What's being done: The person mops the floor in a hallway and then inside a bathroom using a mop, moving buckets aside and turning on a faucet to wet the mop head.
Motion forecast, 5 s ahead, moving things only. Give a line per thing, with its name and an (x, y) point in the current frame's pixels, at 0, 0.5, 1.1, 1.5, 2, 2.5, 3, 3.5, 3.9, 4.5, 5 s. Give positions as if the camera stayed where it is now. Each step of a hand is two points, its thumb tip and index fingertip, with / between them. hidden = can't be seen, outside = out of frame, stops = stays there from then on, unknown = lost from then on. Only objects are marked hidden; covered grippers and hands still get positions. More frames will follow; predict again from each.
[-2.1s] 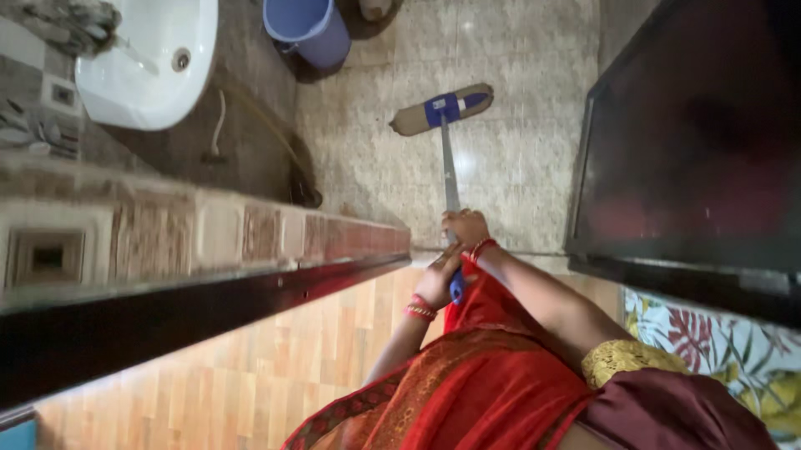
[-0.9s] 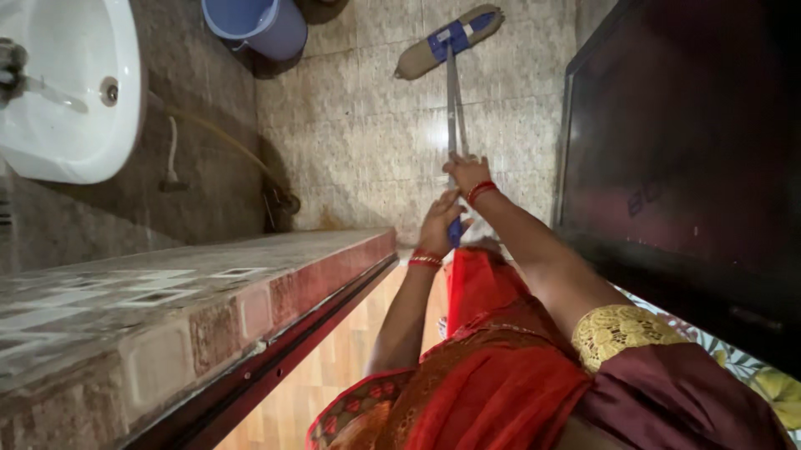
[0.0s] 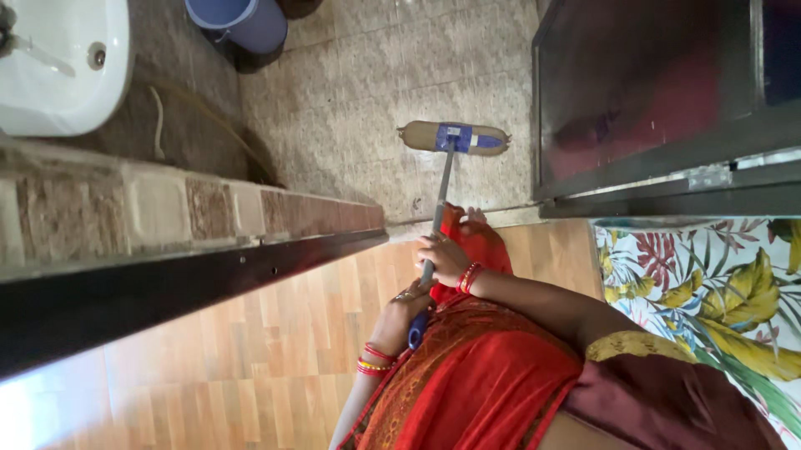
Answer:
flat mop with blue and brown head and grey handle: (453, 139) (473, 4) (465, 61) (462, 147) (473, 22) (481, 4) (480, 142) (481, 38) outside (448, 146) (424, 66)
left hand: (426, 313)/(433, 303) (464, 164)/(469, 163) (458, 232)/(458, 226) (433, 314)/(440, 302) (472, 186)/(477, 179) (483, 184)/(489, 178) (442, 309)/(448, 296) (462, 193)/(465, 188) (483, 160)/(485, 153) (462, 302)/(465, 293) (460, 236)/(468, 223)
right hand: (417, 266)/(426, 263) (459, 151)/(450, 129) (457, 208)/(449, 185) (426, 269)/(428, 260) (462, 182)/(462, 167) (476, 163)/(471, 147) (432, 257)/(439, 253) (453, 175)/(455, 169) (468, 127)/(465, 118) (441, 264)/(444, 260) (445, 202)/(440, 198)

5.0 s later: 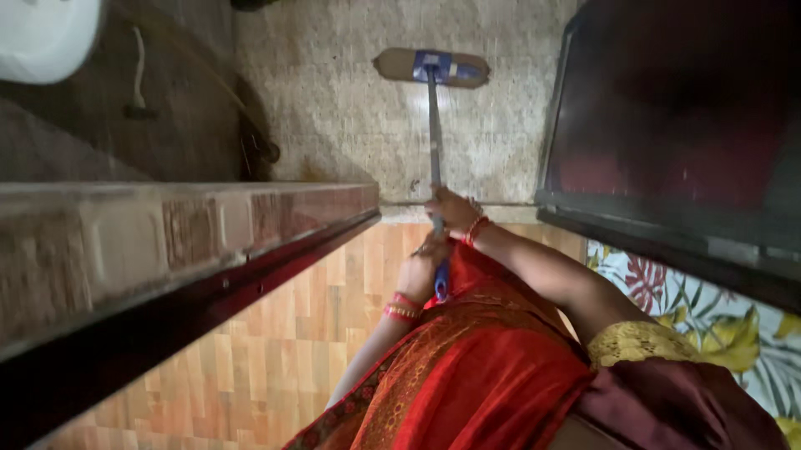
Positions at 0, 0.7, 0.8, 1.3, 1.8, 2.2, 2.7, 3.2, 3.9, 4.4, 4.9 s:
flat mop with blue and brown head and grey handle: (432, 67) (425, 46) (427, 95) (415, 195) (373, 55) (368, 69) (406, 202) (387, 117) (387, 113) (422, 206) (401, 55)
left hand: (442, 259)/(452, 248) (462, 239)/(467, 228) (461, 279)/(466, 267) (448, 357)/(452, 348) (430, 212)/(429, 203) (435, 253)/(439, 239) (421, 392)/(422, 378) (430, 294)/(431, 285) (441, 288)/(444, 276) (422, 392)/(415, 383) (431, 236)/(429, 226)
right hand: (432, 214)/(428, 209) (446, 198)/(441, 193) (446, 231)/(441, 226) (432, 302)/(433, 296) (403, 169)/(400, 160) (412, 204)/(409, 200) (405, 328)/(414, 318) (413, 247)/(408, 238) (421, 242)/(419, 234) (401, 332)/(405, 324) (415, 204)/(412, 194)

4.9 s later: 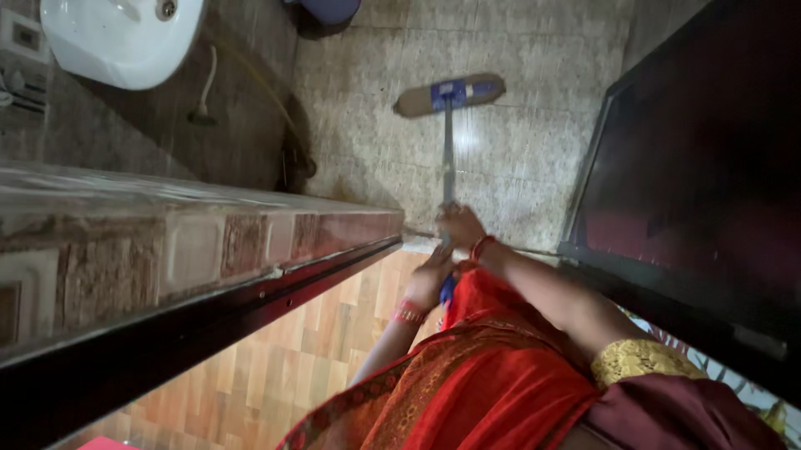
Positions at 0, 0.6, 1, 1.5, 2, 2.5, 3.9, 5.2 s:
flat mop with blue and brown head and grey handle: (448, 95) (456, 123) (478, 226) (485, 120) (492, 72) (477, 217) (494, 149) (501, 79)
left hand: (456, 274)/(455, 263) (467, 305)/(469, 300) (443, 405)/(444, 395) (464, 301)/(473, 289) (493, 252)/(495, 246) (426, 409)/(426, 400) (451, 320)/(458, 316) (501, 261)/(496, 253)
right hand: (442, 239)/(440, 228) (460, 265)/(457, 255) (431, 345)/(438, 338) (454, 262)/(456, 257) (475, 224)/(476, 202) (417, 342)/(424, 334) (437, 274)/(443, 259) (473, 220)/(472, 203)

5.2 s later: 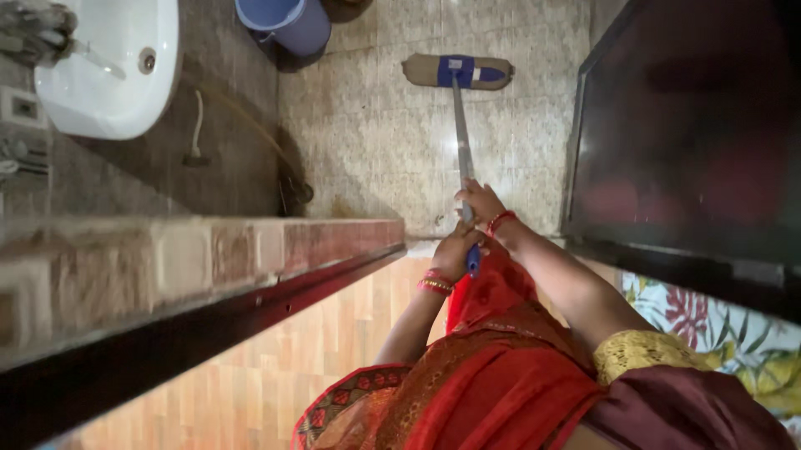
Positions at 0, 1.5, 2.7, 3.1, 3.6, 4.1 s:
flat mop with blue and brown head and grey handle: (456, 72) (449, 57) (442, 70) (438, 64) (442, 219) (437, 139)
left hand: (485, 250)/(480, 243) (485, 229)/(482, 221) (458, 219)/(456, 211) (471, 232)/(474, 223) (416, 388)/(409, 372) (422, 314)/(419, 307)
right hand: (458, 213)/(453, 197) (458, 180)/(457, 169) (441, 182)/(436, 178) (452, 192)/(448, 181) (406, 343)/(399, 333) (409, 288)/(413, 282)

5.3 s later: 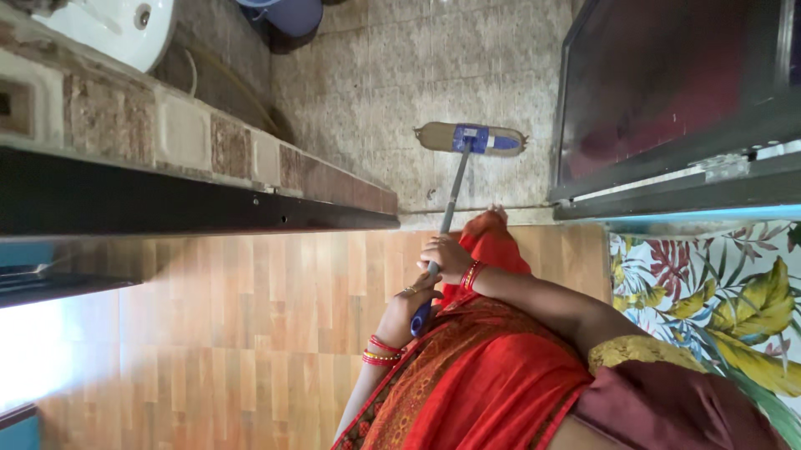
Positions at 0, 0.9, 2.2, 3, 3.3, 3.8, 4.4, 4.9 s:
flat mop with blue and brown head and grey handle: (471, 140) outside (491, 4) (459, 124) (424, 123) (389, 37) (399, 106) (384, 121)
left hand: (437, 308)/(439, 297) (489, 148)/(491, 142) (478, 154)/(485, 146) (487, 260)/(491, 247) (480, 265)/(485, 252) (438, 151)/(441, 139) (447, 227)/(448, 218) (454, 236)/(457, 220)
right hand: (419, 267)/(432, 265) (470, 134)/(470, 117) (468, 144)/(468, 137) (468, 230)/(460, 232) (461, 232)/(451, 234) (416, 124)/(412, 118) (429, 204)/(425, 194) (431, 219)/(427, 208)

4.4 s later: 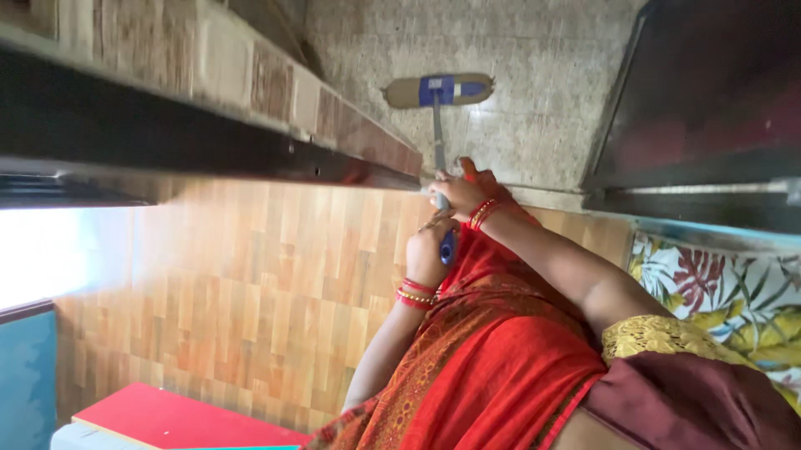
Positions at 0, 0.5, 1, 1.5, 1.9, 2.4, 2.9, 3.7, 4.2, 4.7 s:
flat mop with blue and brown head and grey handle: (437, 91) (416, 103) (389, 20) (413, 89) (444, 143) outside (448, 17) (469, 94) outside (495, 106)
left hand: (453, 236)/(456, 226) (458, 247)/(466, 232) (450, 153)/(446, 133) (459, 245)/(460, 237) (432, 296)/(436, 286) (459, 162)/(465, 151) (458, 196)/(465, 188) (416, 255)/(423, 250) (494, 165)/(503, 153) (421, 264)/(430, 259)
right hand: (440, 202)/(438, 191) (437, 219)/(437, 206) (430, 150)/(419, 128) (435, 208)/(435, 203) (425, 252)/(426, 246) (454, 143)/(448, 120) (446, 186)/(448, 151) (422, 217)/(427, 214) (491, 141)/(487, 120) (426, 228)/(433, 214)

